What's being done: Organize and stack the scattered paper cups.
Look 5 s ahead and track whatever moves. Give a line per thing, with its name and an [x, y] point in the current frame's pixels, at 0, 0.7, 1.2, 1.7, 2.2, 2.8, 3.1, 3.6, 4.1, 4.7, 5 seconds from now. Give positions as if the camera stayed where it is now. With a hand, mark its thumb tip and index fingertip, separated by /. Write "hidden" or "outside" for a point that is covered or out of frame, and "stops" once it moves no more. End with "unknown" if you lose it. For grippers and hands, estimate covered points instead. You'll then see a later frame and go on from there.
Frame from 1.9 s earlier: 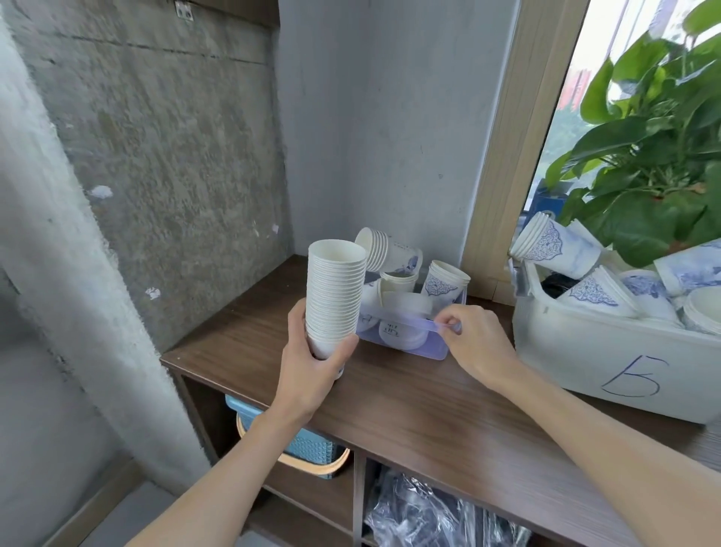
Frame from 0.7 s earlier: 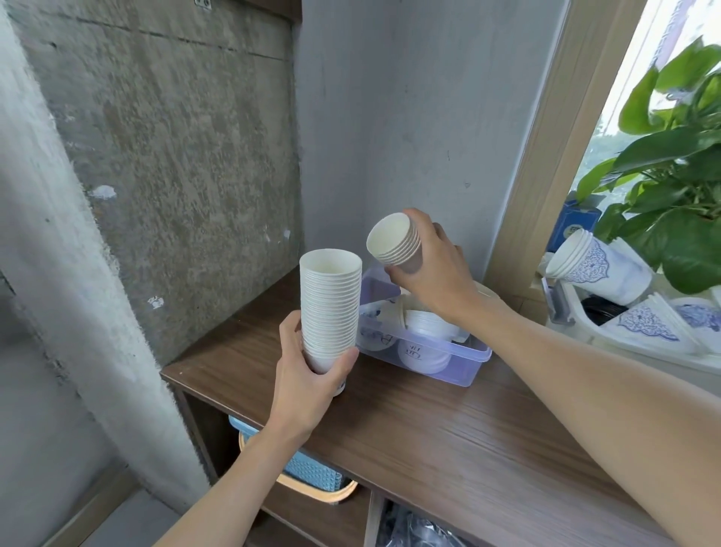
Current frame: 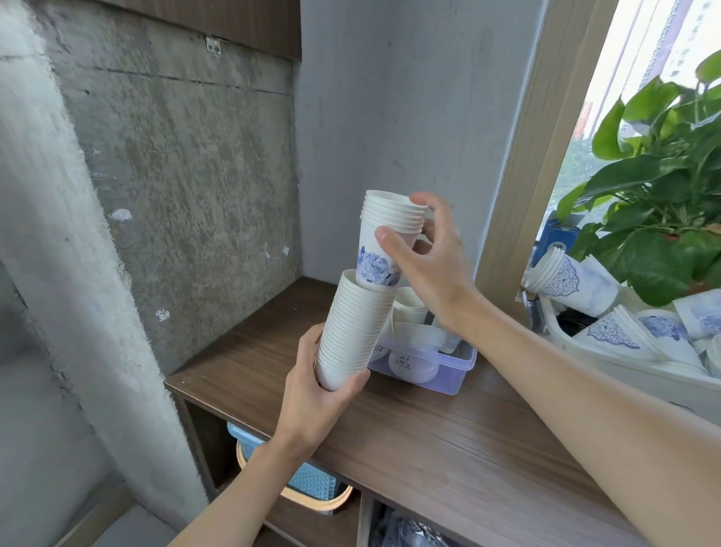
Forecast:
tall stack of white paper cups: [353, 333] [360, 319] [355, 323] [353, 325] [362, 329] [335, 320] [316, 316] [317, 316] [321, 317] [326, 318] [329, 319]
short stack of blue floral paper cups: [388, 239] [379, 255] hidden hidden hidden hidden hidden hidden hidden hidden hidden
stack of white plastic lids: [419, 335] [419, 334] [419, 334] [438, 322] [496, 393] [495, 425] stops
blue-patterned paper cup: [379, 330] [379, 330] [379, 330] [379, 330] [379, 330] [379, 330] [374, 327] [377, 290] [406, 264] [388, 248] [376, 207]
left hand: [368, 373]/[335, 324] [376, 366]/[344, 319] [375, 368]/[337, 327] [373, 368]/[334, 328] [379, 376]/[344, 334] [358, 364]/[318, 325] [344, 354]/[302, 320] [340, 356]/[300, 320] [343, 358]/[304, 321] [347, 358]/[308, 322] [346, 361]/[313, 322]
right hand: [380, 231]/[408, 200] [371, 271]/[386, 242] [421, 335]/[419, 318] [453, 328]/[442, 317] [505, 412]/[495, 396] [427, 351]/[427, 339] [379, 325]/[384, 303] [395, 289]/[389, 277] [422, 265]/[418, 253] [409, 250]/[404, 238] [408, 210]/[405, 198]

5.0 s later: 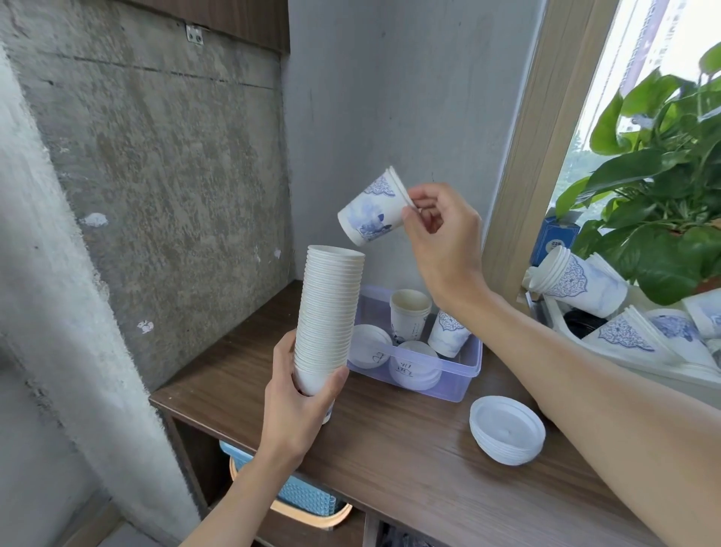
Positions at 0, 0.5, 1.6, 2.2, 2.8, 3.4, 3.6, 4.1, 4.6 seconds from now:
tall stack of white paper cups: [327, 327] [338, 329] [322, 320] [321, 321] [362, 333] [363, 335] [357, 334] [349, 332] [348, 332]
blue-patterned paper cup: [375, 208] [350, 245] hidden hidden hidden hidden hidden hidden hidden
white plastic lid: [368, 346] [368, 346] [367, 344] [401, 312] [503, 400] [501, 414] stops
left hand: [345, 372]/[309, 332] [351, 376]/[317, 331] [342, 373]/[304, 334] [344, 370]/[304, 333] [381, 390]/[342, 348] [381, 390]/[343, 346] [377, 387]/[338, 344] [378, 385]/[331, 342] [371, 385]/[330, 343]
right hand: [409, 210]/[406, 197] [378, 233]/[353, 231] [374, 330]/[368, 316] [415, 293]/[414, 289] [534, 383]/[535, 390] [523, 385]/[526, 383] [477, 355]/[477, 356] [393, 337]/[411, 328] [388, 342]/[419, 348]

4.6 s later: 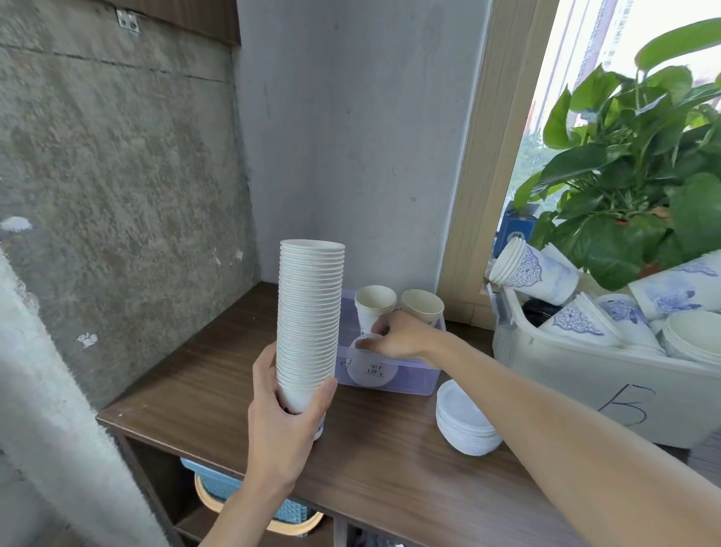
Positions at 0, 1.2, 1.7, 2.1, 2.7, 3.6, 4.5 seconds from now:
tall stack of white paper cups: [309, 333] [331, 300] [328, 248] [319, 224] [322, 258] [332, 270] [332, 262]
stack of white plastic lids: [371, 361] [450, 361] [467, 396] [472, 398] stops
short stack of blue-patterned paper cups: [421, 308] [421, 308] [421, 308] [421, 308] [421, 308] [421, 308] [411, 260]
left hand: [335, 386]/[290, 345] [365, 358]/[311, 310] [361, 301]/[317, 265] [349, 266]/[307, 238] [350, 287]/[313, 253] [351, 294]/[322, 266] [363, 309]/[368, 309]
right hand: [353, 341]/[384, 344] [450, 381]/[448, 358] [459, 408]/[465, 393] [390, 330]/[395, 308] [361, 318]/[370, 286] [366, 317]/[378, 289] [397, 263]/[417, 233]

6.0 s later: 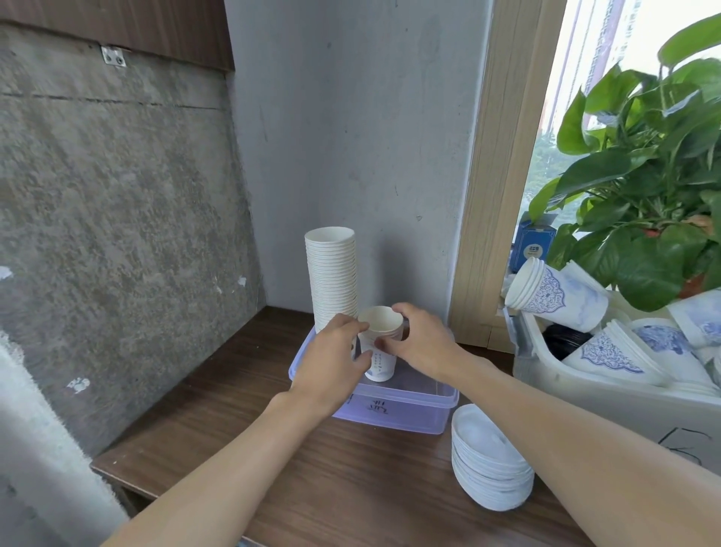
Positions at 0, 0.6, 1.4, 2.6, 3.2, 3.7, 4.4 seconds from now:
stack of paper cups with blue lace pattern: [555, 295] [555, 295] [544, 269] [509, 293] [527, 301] [591, 311] [615, 339]
paper cup with blue lace pattern: [615, 353] [615, 353] [615, 353] [633, 277] [583, 273] [634, 289] hidden
left hand: [368, 347]/[367, 317] [470, 325]/[457, 298] [564, 274]/[548, 281] [563, 330]/[531, 262] [582, 340]/[559, 250] [663, 363]/[641, 254] [701, 387]/[658, 299]
right hand: [374, 340]/[386, 310] [489, 300]/[480, 266] [552, 282]/[575, 236] [665, 286]/[668, 299] [647, 257]/[637, 255] outside/[699, 278] outside

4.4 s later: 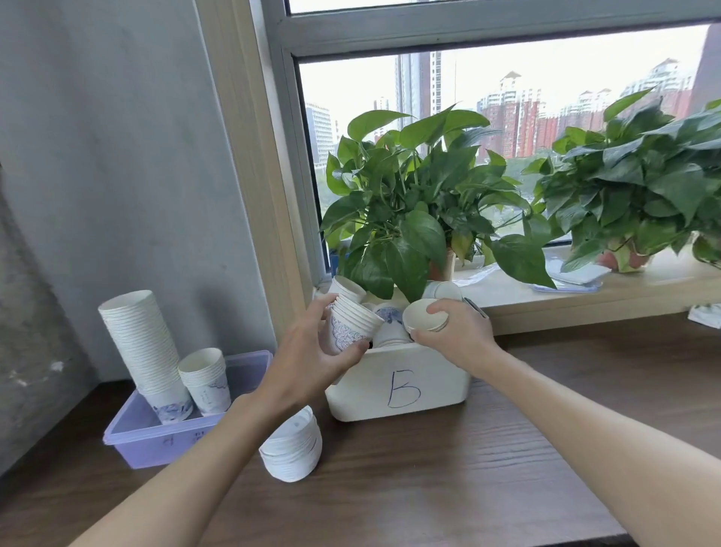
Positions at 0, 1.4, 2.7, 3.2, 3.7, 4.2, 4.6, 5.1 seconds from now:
stack of paper cups with blue lace pattern: [350, 325] [337, 325] [314, 327] [291, 333] [296, 337] [329, 330] [363, 313] [364, 306]
short stack of white paper cups: [426, 317] [349, 297] hidden hidden hidden hidden hidden hidden
short stack of blue floral paper cups: [390, 324] hidden [369, 288] [339, 306] [341, 303] [350, 303] hidden hidden
left hand: [365, 342]/[342, 294] [352, 349]/[333, 286] [322, 347]/[311, 285] [300, 361]/[293, 287] [303, 368]/[300, 295] [332, 363]/[331, 287] [368, 343]/[356, 278] [373, 332]/[353, 275]
right hand: [410, 331]/[425, 311] [371, 302]/[390, 273] [363, 306]/[375, 266] [345, 321]/[320, 280] [328, 323]/[336, 250] [322, 322]/[333, 272] [433, 292]/[453, 274] [435, 299]/[459, 291]

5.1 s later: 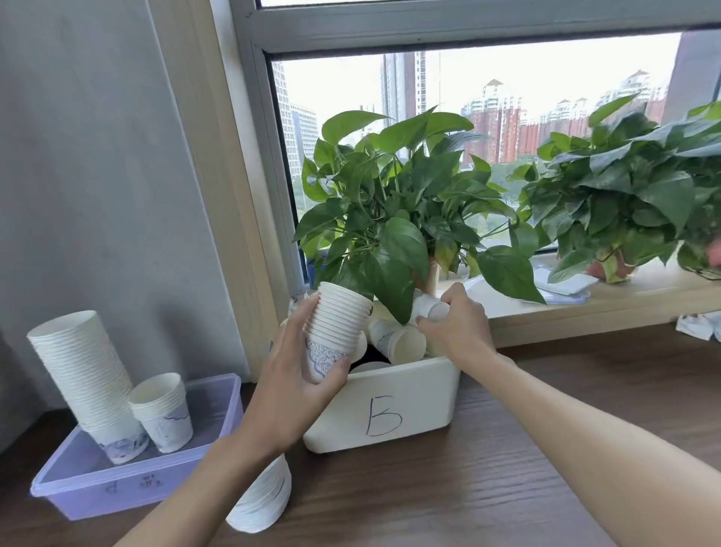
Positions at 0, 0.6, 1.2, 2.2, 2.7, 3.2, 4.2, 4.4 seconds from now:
stack of paper cups with blue lace pattern: [335, 332] [337, 345] [280, 359] [284, 372] [284, 368] [239, 357] [244, 341] [246, 344]
short stack of blue-patterned paper cups: [429, 309] [462, 278] [298, 285] [297, 312] [287, 333] hidden hidden hidden
blue-patterned paper cup: hidden hidden hidden hidden hidden [310, 314] [261, 298] [263, 302]
left hand: [346, 359]/[322, 295] [351, 374]/[322, 309] [291, 402]/[270, 318] [287, 418]/[278, 326] [294, 420]/[267, 322] [253, 397]/[231, 334] [255, 388]/[225, 319] [257, 390]/[227, 320]
right hand: [417, 316]/[443, 307] [439, 304]/[482, 258] [320, 309]/[332, 264] [317, 329]/[337, 281] [312, 314]/[305, 296] [316, 321]/[322, 294] [265, 285]/[271, 272] [266, 292]/[272, 280]

